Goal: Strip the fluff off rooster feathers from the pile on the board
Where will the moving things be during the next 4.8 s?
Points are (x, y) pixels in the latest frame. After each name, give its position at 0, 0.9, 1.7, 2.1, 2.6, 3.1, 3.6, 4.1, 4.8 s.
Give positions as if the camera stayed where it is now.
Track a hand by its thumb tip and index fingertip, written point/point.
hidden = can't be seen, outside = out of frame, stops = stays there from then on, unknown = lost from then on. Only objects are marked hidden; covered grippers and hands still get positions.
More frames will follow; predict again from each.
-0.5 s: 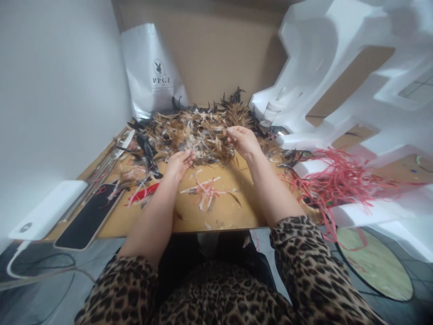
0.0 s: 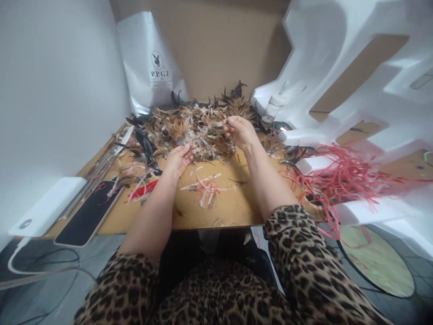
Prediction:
bunch of brown rooster feathers: (189, 135) (188, 136) (194, 141) (198, 143) (193, 134) (203, 142) (195, 137) (190, 132) (194, 136)
brown rooster feather: (218, 126) (204, 157) (206, 154) (206, 156) (206, 153) (209, 151) (207, 152) hidden hidden
left hand: (190, 146)/(191, 146) (191, 146)/(191, 146) (197, 151)/(197, 150) (200, 154)/(198, 155) (198, 149)/(197, 151) (206, 156)/(205, 155) (199, 151)/(199, 149) (197, 147)/(195, 146) (200, 150)/(199, 150)
right hand: (228, 119)/(229, 123) (211, 163)/(210, 164) (212, 157)/(212, 157) (213, 156)/(212, 156) (211, 157)/(209, 151) (214, 154)/(206, 147) (214, 154)/(212, 152) (201, 166)/(204, 170) (228, 146)/(228, 150)

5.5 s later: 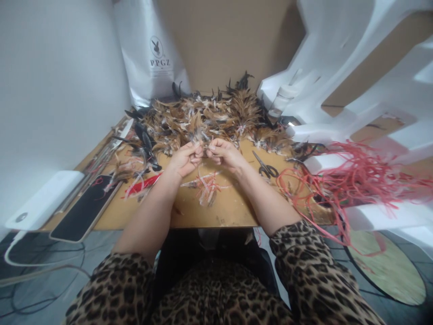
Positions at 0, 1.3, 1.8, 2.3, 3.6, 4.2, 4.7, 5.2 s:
bunch of brown rooster feathers: (197, 130) (204, 139) (179, 126) (184, 128) (187, 131) (195, 131) (188, 126) (191, 128)
brown rooster feather: hidden hidden (201, 138) (200, 147) (195, 146) hidden hidden hidden
left hand: (202, 145)/(200, 145) (210, 153)/(209, 156) (188, 138)/(189, 140) (190, 139)/(191, 141) (191, 141)/(191, 141) (199, 145)/(194, 151) (194, 141)/(192, 145) (196, 144)/(196, 143)
right hand: (209, 147)/(213, 149) (206, 146)/(212, 152) (206, 141)/(205, 141) (203, 149)/(205, 150) (197, 149)/(197, 147) (194, 154)/(199, 155) (204, 138)/(210, 144) (202, 139)/(204, 142)

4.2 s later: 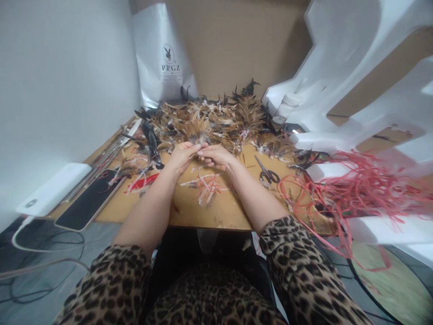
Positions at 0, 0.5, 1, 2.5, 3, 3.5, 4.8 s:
bunch of brown rooster feathers: (200, 132) (192, 128) (195, 129) (200, 135) (200, 135) (201, 136) (205, 139)
left hand: (202, 146)/(197, 151) (198, 142)/(195, 145) (199, 145)/(200, 144) (206, 149)/(204, 152) (204, 148)/(204, 151) (207, 150)/(205, 154) (208, 154)/(208, 157)
right hand: (197, 154)/(202, 156) (208, 140)/(213, 146) (205, 140)/(207, 144) (205, 141)/(208, 145) (202, 142)/(202, 146) (203, 141)/(207, 148) (203, 147)/(211, 153)

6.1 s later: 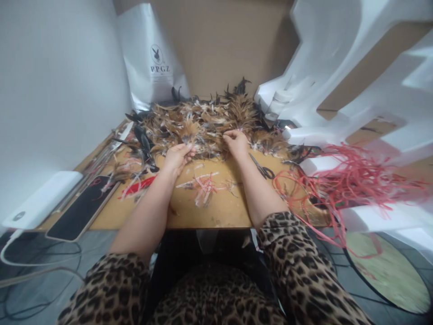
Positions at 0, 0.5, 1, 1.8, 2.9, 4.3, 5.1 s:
bunch of brown rooster feathers: (189, 134) (187, 131) (183, 132) (184, 132) (189, 131) (193, 132) (181, 126)
tuft of dark brown feathers: (218, 137) (207, 139) (221, 130) hidden hidden hidden hidden
brown rooster feather: hidden hidden hidden (210, 136) (202, 138) (200, 137) hidden
right hand: (225, 136)/(224, 135) (213, 139)/(211, 139) (233, 135)/(228, 127) (216, 136)/(213, 135) (208, 136)/(207, 139) (204, 138)/(203, 140) (209, 143)/(206, 142)

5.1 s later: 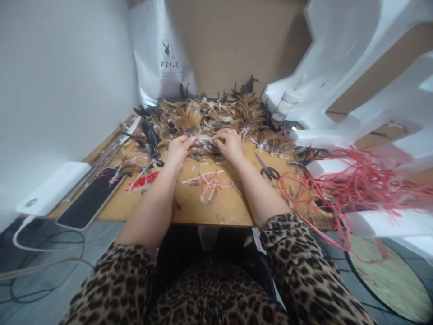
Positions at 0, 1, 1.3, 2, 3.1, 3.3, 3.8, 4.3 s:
bunch of brown rooster feathers: (189, 122) (200, 130) (201, 131) (195, 128) (195, 122) (199, 127) (202, 130) (203, 131)
brown rooster feather: hidden hidden hidden (206, 149) (206, 135) hidden hidden hidden
left hand: (196, 137)/(195, 141) (203, 143)/(202, 144) (204, 144)/(204, 145) (201, 142)/(201, 145) (199, 139)/(199, 141) (206, 141)/(204, 143) (205, 143)/(204, 146) (207, 144)/(205, 148)
right hand: (216, 140)/(212, 139) (204, 140)/(208, 142) (205, 140)/(209, 143) (209, 156)/(207, 156) (211, 134)/(211, 139) (205, 136)/(207, 142) stops

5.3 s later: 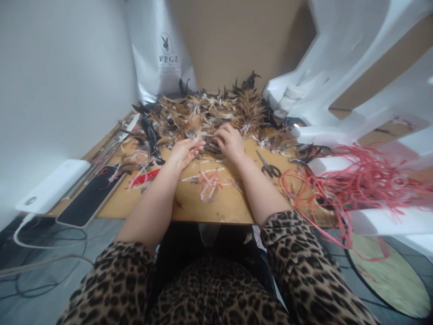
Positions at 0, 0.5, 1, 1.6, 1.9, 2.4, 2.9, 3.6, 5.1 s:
brown rooster feather: hidden hidden hidden hidden hidden hidden (205, 144) (205, 140) (209, 130)
right hand: (217, 137)/(214, 136) (212, 140)/(210, 140) (213, 131)/(213, 136) (206, 133)/(212, 140) (205, 135)/(210, 139) (207, 135)/(208, 137) (210, 151)/(208, 151) (210, 146)/(207, 145) (207, 132)/(212, 139)

